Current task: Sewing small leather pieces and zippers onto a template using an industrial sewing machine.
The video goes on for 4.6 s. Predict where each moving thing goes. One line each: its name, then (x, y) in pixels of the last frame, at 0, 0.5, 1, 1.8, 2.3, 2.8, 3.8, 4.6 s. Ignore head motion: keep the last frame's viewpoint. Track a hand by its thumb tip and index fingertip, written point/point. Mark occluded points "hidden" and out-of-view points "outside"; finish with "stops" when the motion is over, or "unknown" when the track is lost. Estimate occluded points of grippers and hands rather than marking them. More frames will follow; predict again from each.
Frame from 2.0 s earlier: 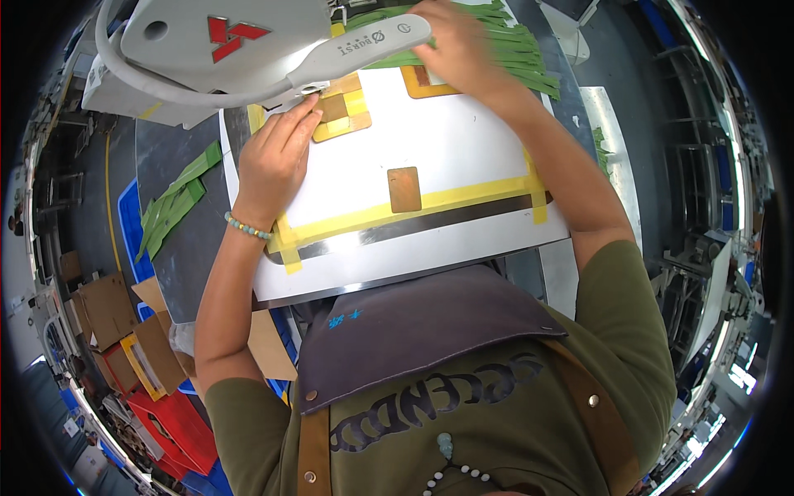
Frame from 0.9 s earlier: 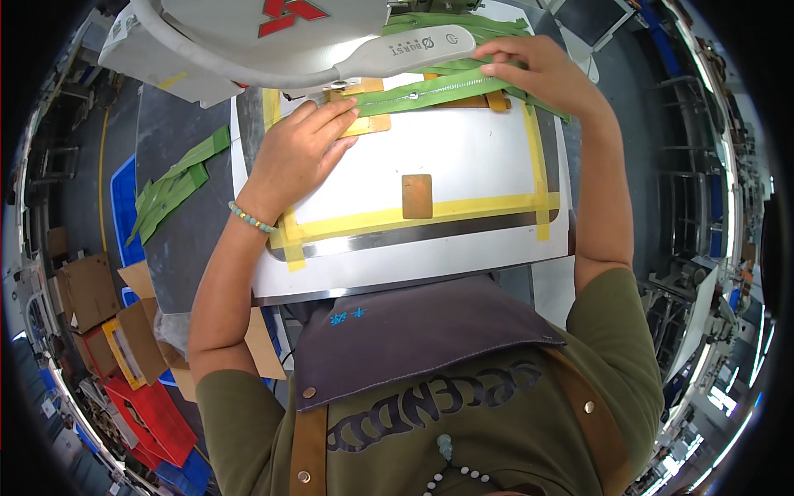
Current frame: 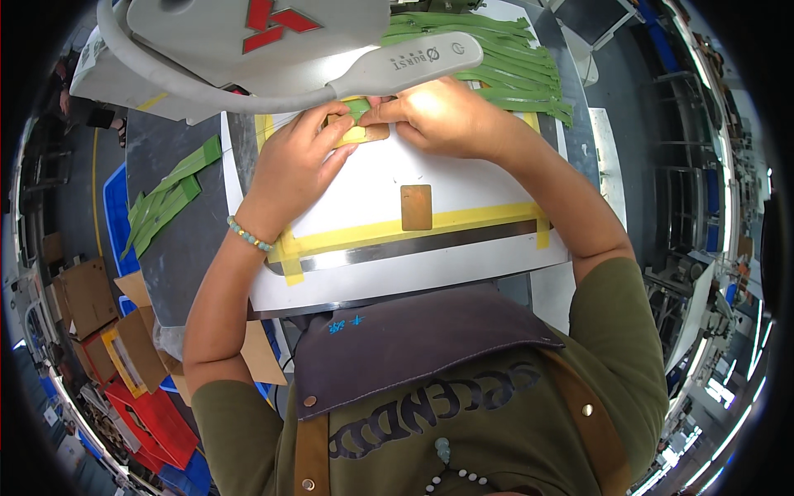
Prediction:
left hand: (349, 150)/(347, 130) (346, 149)/(346, 127) (348, 150)/(348, 128) (346, 150)/(346, 126) (348, 149)/(346, 126) (321, 154)/(323, 127) (328, 162)/(329, 123) (344, 165)/(345, 123)
right hand: (398, 120)/(369, 126) (382, 59)/(364, 33) (420, 77)/(398, 57) (429, 108)/(419, 103) (432, 106)/(418, 99) (382, 140)/(359, 125) (377, 145)/(356, 122) (390, 134)/(367, 121)

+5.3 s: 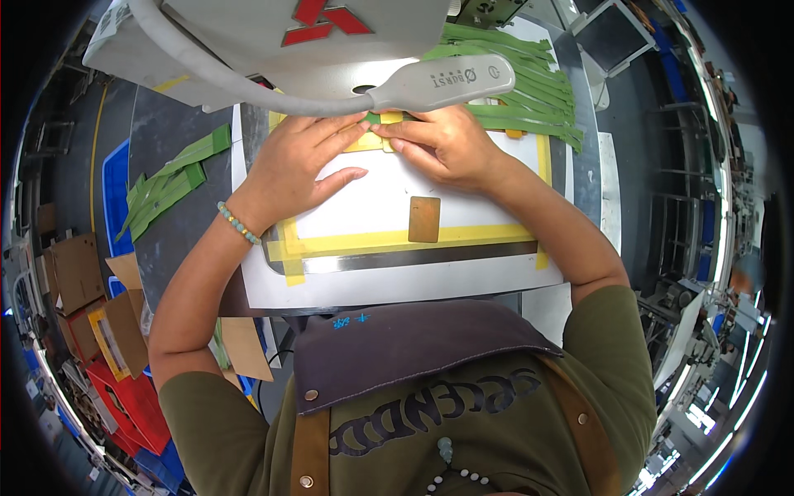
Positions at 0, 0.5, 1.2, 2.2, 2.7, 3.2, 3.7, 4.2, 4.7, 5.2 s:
green zipper: (479, 117) (478, 115) (490, 113) (490, 112) (496, 106) (503, 110) (477, 111) (309, 246) (214, 245) (243, 262)
yellow hinged template flap: (391, 130) (391, 132) (399, 130) (393, 136) (388, 148) (400, 165) (387, 182) stops
left hand: (357, 171)/(364, 127) (353, 158)/(361, 127) (339, 154)/(355, 137) (342, 149)/(357, 134) (338, 145)/(353, 119) (315, 142)/(316, 120) (322, 146)/(322, 115) (337, 190)/(351, 143) (195, 155)/(291, 138) (247, 185)/(330, 150)
right hand: (398, 147)/(376, 135) (394, 153)/(384, 133) (404, 152)/(395, 135) (412, 159)/(396, 131) (404, 149)/(395, 123) (408, 145)/(397, 121) (414, 110)/(422, 97) (368, 335)/(363, 308) outside (360, 178)/(351, 159)

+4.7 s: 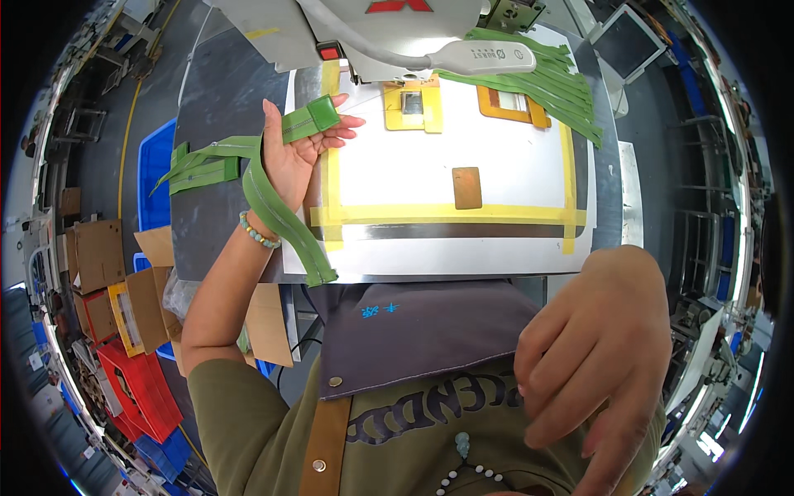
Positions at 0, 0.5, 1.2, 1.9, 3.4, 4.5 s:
green zipper: (261, 192) (291, 201) (263, 185) (247, 144) stops
brown rectangular card: (466, 187) (466, 187) (466, 187) (466, 187) hidden (417, 102)
left hand: (261, 101)/(345, 102) (319, 110)/(382, 109) (273, 99)/(310, 92) (152, 150)/(144, 137) (350, 145)/(354, 125) (386, 123)/(396, 114)
right hand: (583, 457)/outside (405, 139)/(398, 124) (419, 135)/(405, 123) (671, 420)/(653, 433) (440, 136)/(454, 129) (435, 126)/(425, 110)

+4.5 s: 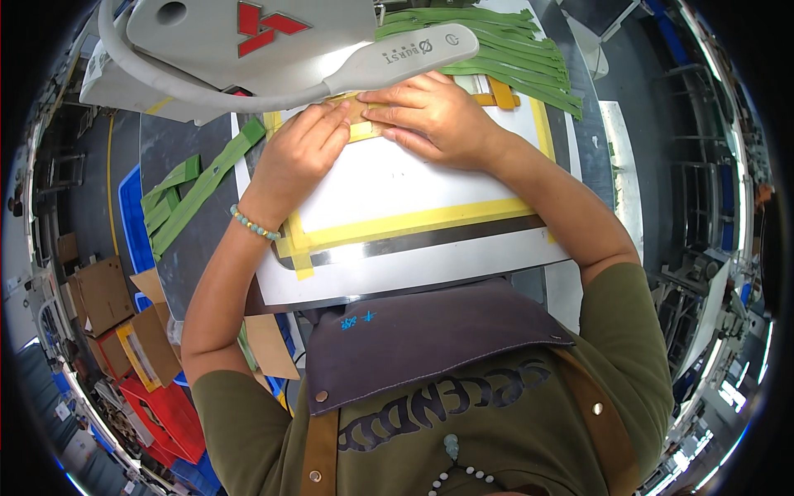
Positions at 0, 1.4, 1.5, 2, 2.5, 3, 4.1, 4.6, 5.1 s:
green zipper: hidden hidden hidden hidden hidden (461, 57) (445, 91) (463, 99) (472, 98)
left hand: (334, 139)/(341, 127) (338, 134)/(349, 118) (341, 132)/(352, 117) (327, 136)/(343, 118) (324, 133)/(342, 115) (324, 129)/(340, 113) (339, 136)/(350, 115) (359, 146)/(360, 116) (357, 143)/(360, 117)
right hand: (387, 132)/(372, 115) (379, 150)/(358, 116) (378, 152)/(358, 117) (437, 67)/(428, 46) (448, 47)/(443, 40) (437, 31)/(436, 26) (427, 98)/(427, 90) (485, 90)/(475, 69) (539, 92)/(550, 89)

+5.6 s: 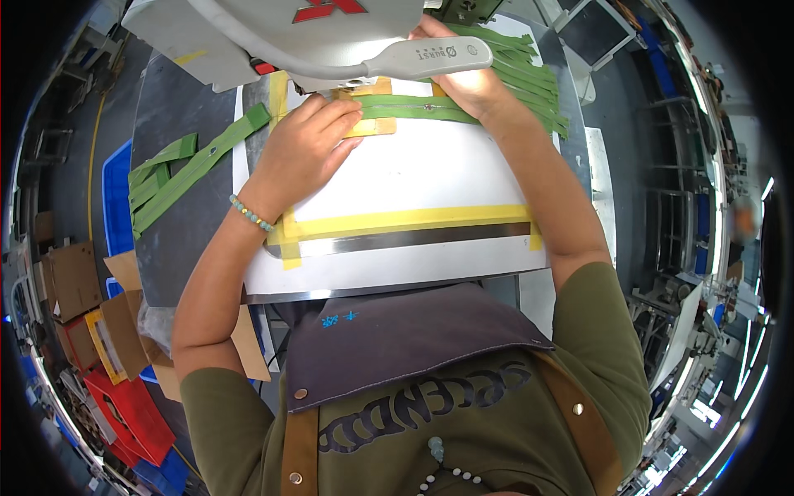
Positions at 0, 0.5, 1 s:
yellow hinged template flap: (383, 36) (383, 36) (380, 111)
right hand: (419, 43)/(399, 18) (426, 108)/(418, 104) (388, 151)/(367, 115)

